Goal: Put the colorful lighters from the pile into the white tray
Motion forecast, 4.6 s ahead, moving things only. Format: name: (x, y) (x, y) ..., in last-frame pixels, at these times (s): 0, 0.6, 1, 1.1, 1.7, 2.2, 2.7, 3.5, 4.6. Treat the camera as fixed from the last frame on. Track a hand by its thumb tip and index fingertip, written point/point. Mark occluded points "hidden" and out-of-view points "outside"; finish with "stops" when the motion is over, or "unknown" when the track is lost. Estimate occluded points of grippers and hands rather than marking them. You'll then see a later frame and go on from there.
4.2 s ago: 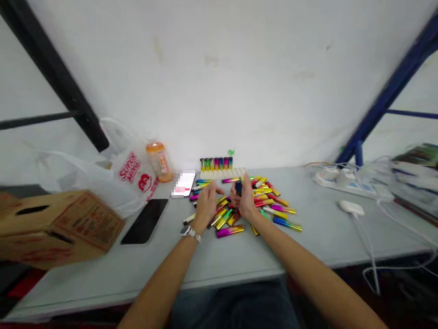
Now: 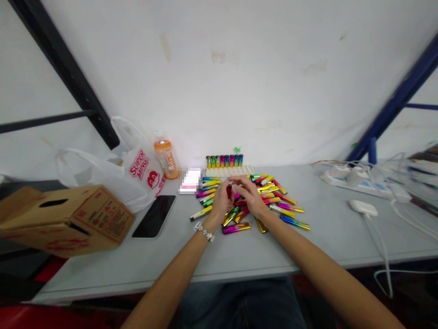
red and gold lighter: (229, 191) (227, 191) (229, 191) (230, 190) (236, 183) (248, 160) stops
right hand: (234, 187)/(228, 181) (232, 194)/(227, 184) (230, 193)/(226, 185) (230, 194)/(226, 186) (240, 179)/(239, 176) (250, 157)/(251, 157) (247, 156)/(245, 156) (248, 184)/(241, 181) (235, 184)/(238, 192)

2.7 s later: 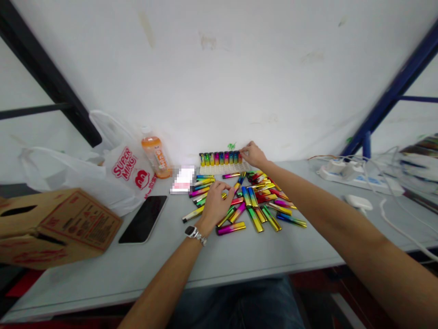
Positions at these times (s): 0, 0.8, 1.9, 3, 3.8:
blue and gold lighter: hidden (238, 177) (237, 185) (227, 183) (208, 166)
left hand: (234, 188)/(233, 193) (231, 187)/(230, 192) (224, 179)/(226, 189) (232, 185)/(232, 184) (212, 165)/(210, 160)
right hand: (242, 153)/(241, 152) (243, 182)/(236, 179) (229, 182)/(233, 191) (232, 180)/(230, 185) (243, 168)/(239, 170)

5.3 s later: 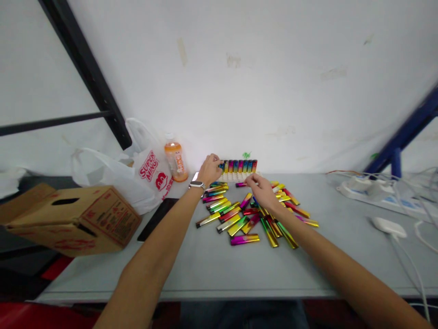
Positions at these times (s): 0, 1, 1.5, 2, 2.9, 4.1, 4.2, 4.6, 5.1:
magenta and gold lighter: (243, 184) (247, 174) (261, 190) (259, 193) hidden (267, 169) (265, 167) (260, 166) (260, 165)
pink and gold lighter: hidden hidden hidden hidden hidden (247, 199) (247, 199) (247, 199) (246, 190)
left hand: (219, 168)/(224, 164) (231, 193)/(239, 190) (235, 193)/(242, 196) (236, 195)/(243, 199) (236, 195)/(243, 199) (249, 198)/(247, 198) (250, 198)/(247, 198) (249, 202)/(246, 200) (249, 192)/(245, 194)
right hand: (248, 179)/(245, 186) (242, 175)/(242, 178) (264, 179)/(258, 196) (260, 185)/(258, 199) unknown

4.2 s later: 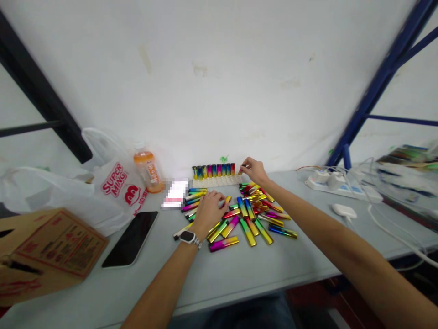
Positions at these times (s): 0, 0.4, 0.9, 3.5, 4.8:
pink and gold lighter: (225, 202) (225, 202) (223, 194) (217, 194) (218, 172)
left hand: (227, 202)/(225, 201) (228, 205)/(225, 204) (226, 196)/(223, 198) (211, 188)/(221, 196) (211, 213)/(209, 213)
right hand: (242, 168)/(243, 167) (239, 166)/(239, 167) (239, 172)/(238, 161) (220, 190)/(222, 187) (222, 179)/(220, 166)

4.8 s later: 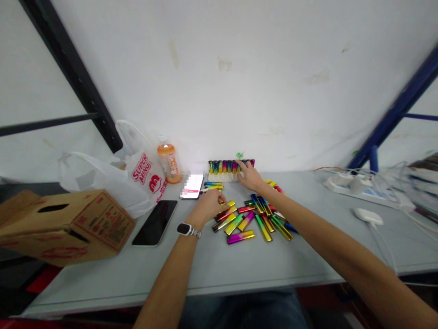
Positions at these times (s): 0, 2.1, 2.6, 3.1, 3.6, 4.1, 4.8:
green and gold lighter: (221, 199) hidden (236, 195) (236, 195) (230, 166) stops
right hand: (238, 174)/(236, 161) (252, 180)/(240, 198) (250, 181)/(240, 198) (237, 189)/(237, 186) (231, 162)/(230, 162) (230, 164)/(228, 163) (250, 203)/(251, 190)

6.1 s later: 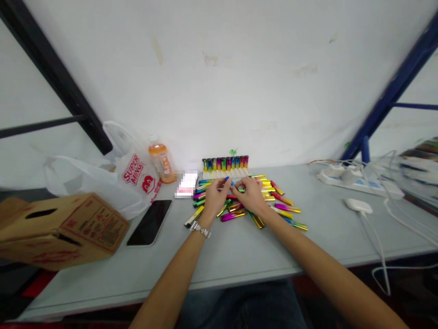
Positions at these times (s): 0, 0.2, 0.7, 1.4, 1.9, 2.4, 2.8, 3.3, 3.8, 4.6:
blue and gold lighter: (224, 182) (223, 184) (225, 189) (226, 191) (226, 191) (235, 186) (222, 175) (216, 165) stops
gold metallic lighter: hidden hidden hidden hidden hidden hidden hidden (218, 197) (213, 196) (229, 182)
left hand: (230, 180)/(228, 184) (231, 178)/(233, 186) (232, 182)/(229, 196) (235, 184)/(228, 199) (232, 185)/(231, 197) (234, 187)/(238, 192) (222, 187)/(220, 181) (224, 195)/(224, 197) (217, 198)/(216, 198) (230, 185)/(229, 187)
right hand: (231, 188)/(236, 190) (229, 191)/(233, 193) (235, 186)/(239, 195) (235, 187)/(240, 198) (235, 186)/(240, 198) (232, 187)/(235, 191) (224, 171)/(226, 168) (218, 164)/(216, 164) (217, 161)/(218, 161) (233, 177)/(231, 179)

